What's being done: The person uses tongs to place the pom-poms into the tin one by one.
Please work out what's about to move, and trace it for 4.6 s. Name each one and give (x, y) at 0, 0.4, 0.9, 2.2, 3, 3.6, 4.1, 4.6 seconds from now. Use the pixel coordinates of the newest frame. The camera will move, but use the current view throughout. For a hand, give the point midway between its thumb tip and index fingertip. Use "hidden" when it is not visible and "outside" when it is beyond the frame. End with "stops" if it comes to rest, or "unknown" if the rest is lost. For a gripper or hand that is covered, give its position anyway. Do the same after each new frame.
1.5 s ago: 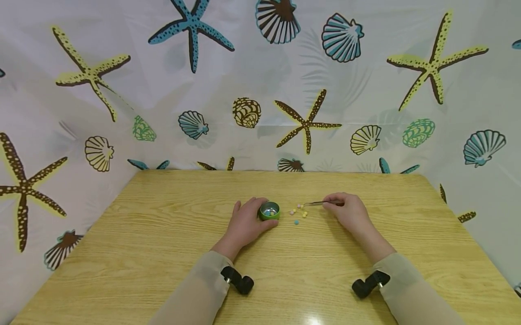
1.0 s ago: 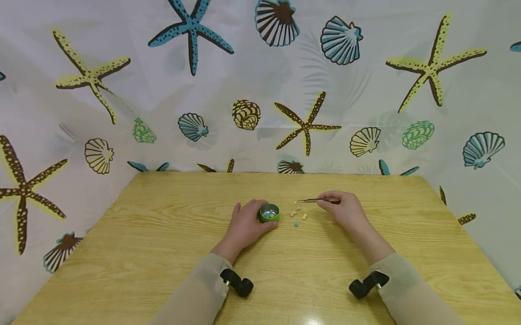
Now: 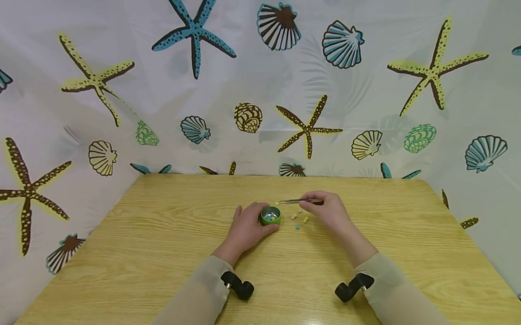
metal tweezers: (300, 200) (298, 203) (301, 201) (322, 202) (323, 205) stops
yellow pom-pom: (277, 203) (274, 215) hidden hidden hidden hidden hidden hidden
right hand: (283, 197) (280, 200) (283, 198) (300, 198) (302, 201) stops

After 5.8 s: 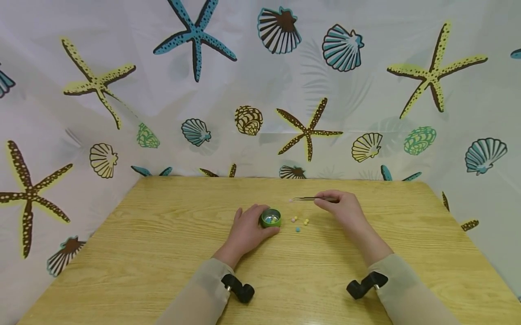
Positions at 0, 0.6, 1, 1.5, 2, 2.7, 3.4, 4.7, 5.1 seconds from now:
metal tweezers: (317, 198) (302, 202) (300, 206) (299, 208) (301, 208) (306, 204) (318, 207) stops
pink pom-pom: (291, 200) (279, 206) (275, 212) (275, 216) (275, 218) hidden hidden hidden hidden
right hand: (296, 195) (284, 199) (282, 202) (282, 205) (285, 204) (288, 202) (298, 203) stops

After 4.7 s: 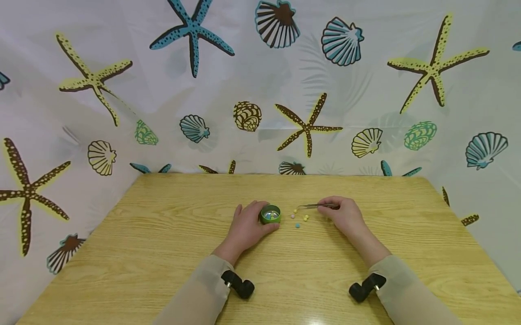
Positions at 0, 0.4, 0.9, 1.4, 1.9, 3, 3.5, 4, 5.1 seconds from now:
metal tweezers: (318, 205) (317, 204) (317, 205) (316, 206) (314, 204) (311, 204) (311, 204) (311, 201) (299, 203)
yellow pom-pom: (295, 210) (296, 211) (295, 210) (294, 210) (292, 209) (289, 208) (289, 208) (288, 203) (275, 207)
right hand: (299, 202) (298, 201) (298, 202) (297, 202) (296, 201) (292, 201) (292, 201) (292, 198) (282, 199)

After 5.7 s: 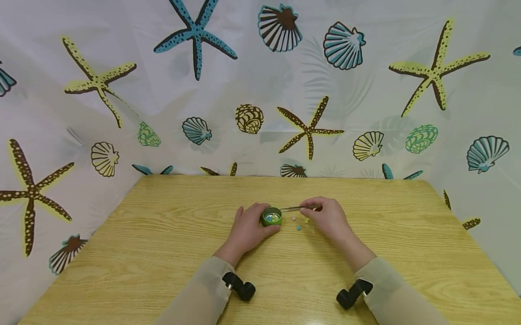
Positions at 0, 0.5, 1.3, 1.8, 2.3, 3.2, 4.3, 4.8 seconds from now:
metal tweezers: (300, 207) (307, 204) (315, 209) (317, 211) (317, 212) (317, 213) (316, 206) (309, 203)
pink pom-pom: (294, 218) (294, 218) (294, 218) (294, 218) (294, 218) (295, 218) (292, 208) (285, 205)
right hand: (283, 204) (288, 201) (296, 205) (297, 207) (297, 209) (298, 209) (296, 202) (289, 200)

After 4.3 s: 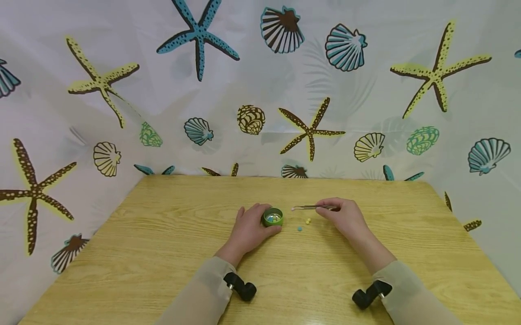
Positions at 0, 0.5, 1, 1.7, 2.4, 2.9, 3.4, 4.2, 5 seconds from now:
metal tweezers: (317, 207) (310, 204) (301, 207) (301, 210) (303, 208) (313, 208) (323, 213) (323, 221) (322, 220)
pink pom-pom: (293, 209) (287, 206) (277, 211) (276, 216) (276, 218) hidden hidden hidden hidden
right hand: (297, 203) (291, 200) (283, 204) (283, 206) (285, 205) (292, 204) (301, 209) (302, 215) (303, 215)

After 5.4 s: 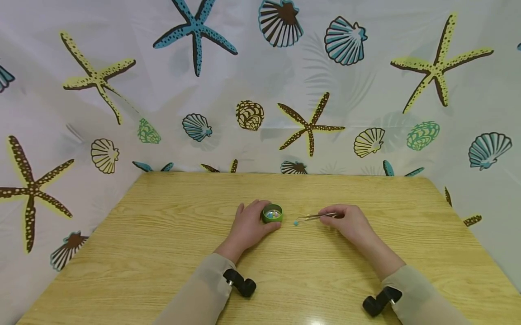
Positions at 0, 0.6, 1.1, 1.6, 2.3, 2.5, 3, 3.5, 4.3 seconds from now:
metal tweezers: (320, 216) (318, 217) (317, 215) (317, 216) (318, 214) (318, 209) (310, 204) (300, 203) (299, 205)
blue pom-pom: (296, 223) (294, 223) (294, 222) (295, 222) (295, 218) (295, 213) (286, 207) (277, 207) (275, 213)
right hand: (300, 211) (299, 212) (298, 211) (298, 212) (299, 209) (299, 206) (291, 199) (282, 200) (283, 201)

